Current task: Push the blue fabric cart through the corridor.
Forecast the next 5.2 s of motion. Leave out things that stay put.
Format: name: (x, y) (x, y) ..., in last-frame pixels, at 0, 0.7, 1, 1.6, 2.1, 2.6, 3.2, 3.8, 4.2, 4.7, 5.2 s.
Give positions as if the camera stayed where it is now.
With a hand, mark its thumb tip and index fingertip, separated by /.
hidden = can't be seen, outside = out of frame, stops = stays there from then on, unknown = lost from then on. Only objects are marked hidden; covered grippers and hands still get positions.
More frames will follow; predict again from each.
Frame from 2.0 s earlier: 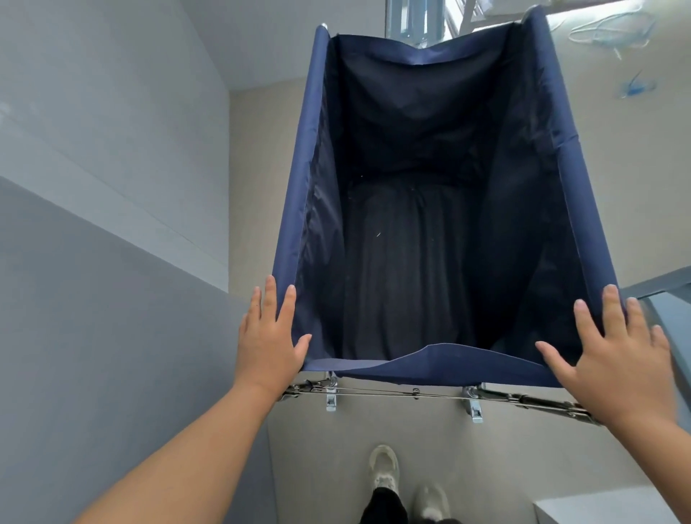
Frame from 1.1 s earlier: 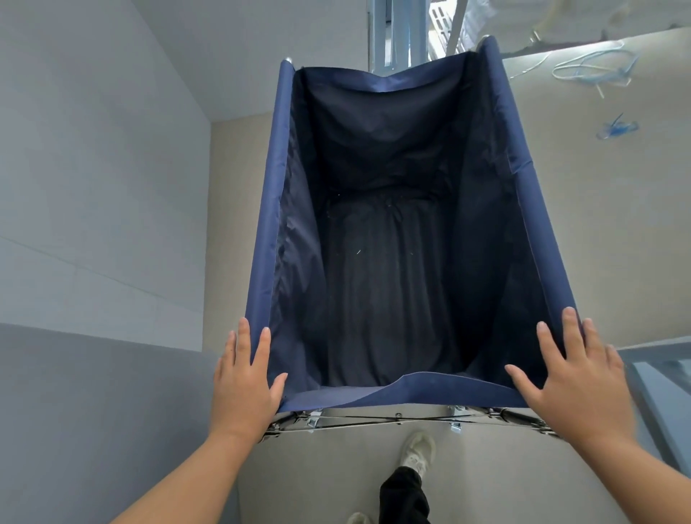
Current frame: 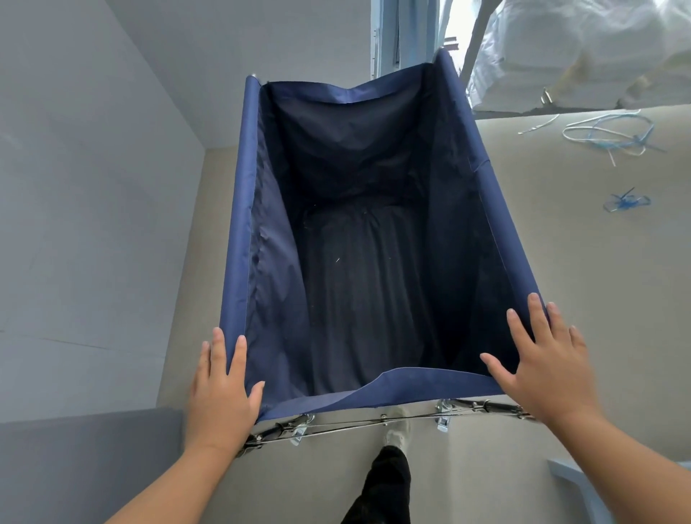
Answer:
blue fabric cart: (367, 243) (385, 175) (394, 164) (424, 145) (438, 125) (441, 108) (446, 78) (449, 53) (443, 37) (433, 28) (405, 21)
left hand: (257, 397)/(239, 348) (313, 337)/(297, 293) (334, 329)/(318, 284) (401, 321)/(373, 278) (442, 287)/(408, 250) (460, 259)/(427, 227) (504, 186)/(467, 187) (517, 159)/(483, 158) (521, 147)/(486, 136) (511, 130)/(479, 120) (482, 110)/(454, 103)
right hand: (489, 356)/(515, 323) (513, 243)/(532, 228) (526, 219)/(541, 208) (558, 173)/(558, 166) (568, 145)/(559, 126) (570, 118)/(558, 102) (570, 78)/(555, 69) (555, 33)/(537, 39) (540, 25)/(518, 21) (515, 13)/(496, 8) (480, 5)/(460, 1)

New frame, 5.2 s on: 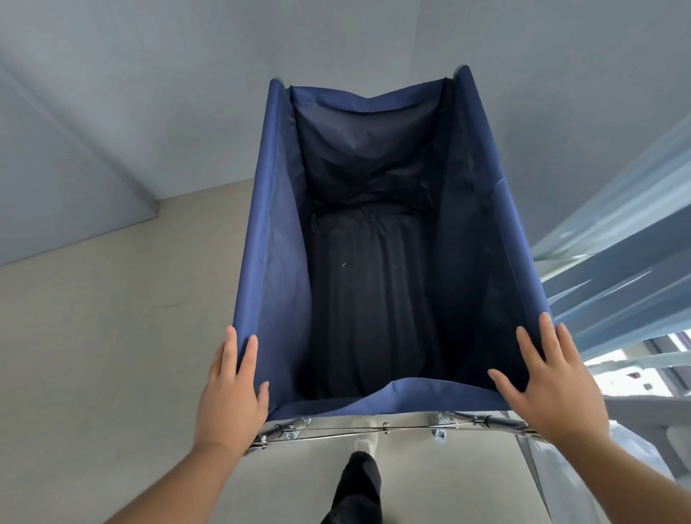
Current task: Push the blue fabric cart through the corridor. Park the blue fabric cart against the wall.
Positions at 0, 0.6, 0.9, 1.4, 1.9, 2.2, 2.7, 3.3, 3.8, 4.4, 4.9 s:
blue fabric cart: (383, 248) (378, 190) (373, 169) (371, 140) (378, 110) (387, 95) (391, 80) (388, 72) (396, 58) (416, 51) (410, 52)
left hand: (264, 394)/(252, 346) (282, 331)/(271, 288) (286, 302)/(275, 263) (295, 266)/(285, 230) (305, 227)/(292, 192) (309, 205)/(295, 173) (314, 186)/(299, 155) (330, 176)/(315, 148) (450, 98)/(430, 72) (504, 79)/(493, 70) (503, 78)/(491, 72)
right hand: (495, 369)/(523, 337) (487, 288)/(511, 259) (480, 253)/(503, 227) (474, 210)/(494, 187) (473, 175)/(489, 159) (474, 158)/(488, 139) (475, 140)/(489, 123) (482, 134)/(496, 116) (499, 119)/(518, 106) (497, 129)/(515, 113) (493, 133)/(512, 114)

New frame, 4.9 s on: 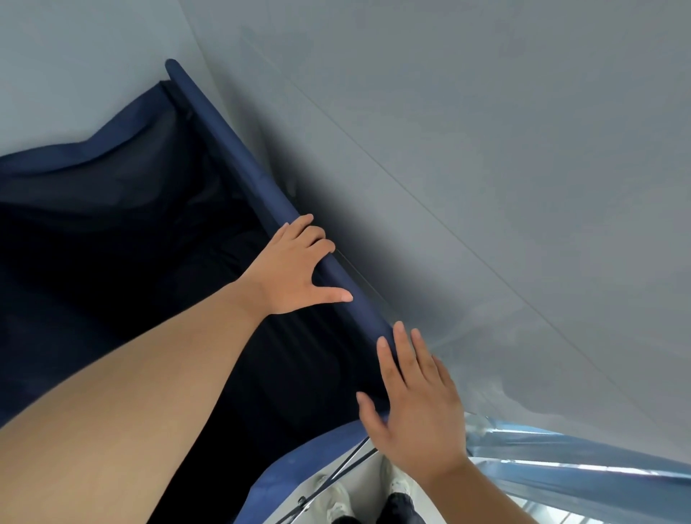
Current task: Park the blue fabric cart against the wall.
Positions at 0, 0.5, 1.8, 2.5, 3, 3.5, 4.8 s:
blue fabric cart: (162, 305) (164, 307) (194, 279) (193, 269) (183, 280) (151, 314) (184, 357)
left hand: (350, 290)/(332, 245) (354, 299)/(337, 255) (374, 274)/(355, 234) (368, 263)/(347, 226) (363, 270)/(343, 227) (233, 406)/(193, 349) outside
right hand: (366, 393)/(385, 340) (369, 406)/(392, 349) (390, 372)/(411, 320) (386, 361)/(405, 309) (376, 374)/(397, 319) (388, 365)/(398, 309) (375, 356)/(386, 290)

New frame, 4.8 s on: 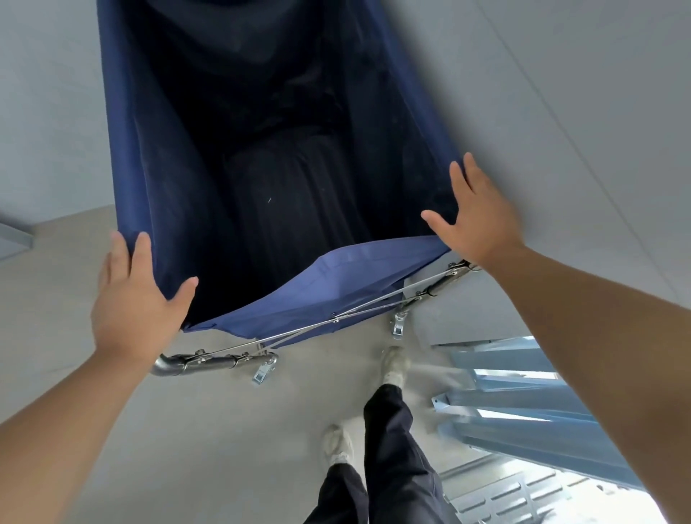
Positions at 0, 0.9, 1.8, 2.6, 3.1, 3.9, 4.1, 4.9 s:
blue fabric cart: (281, 151) (280, 154) (287, 163) (286, 166) (297, 167) (292, 162) stops
left hand: (191, 279)/(140, 237) (194, 281)/(138, 239) (197, 275)/(131, 233) (196, 273)/(126, 230) (194, 271)/(121, 229) (187, 271)/(136, 237) (196, 278)/(161, 247) (198, 278)/(179, 259)
right hand: (427, 212)/(457, 163) (423, 213)/(457, 164) (421, 214)/(450, 166) (417, 213)/(447, 164) (365, 228)/(397, 183) (251, 314)/(278, 264) (240, 320)/(273, 270) (226, 314)/(265, 267)

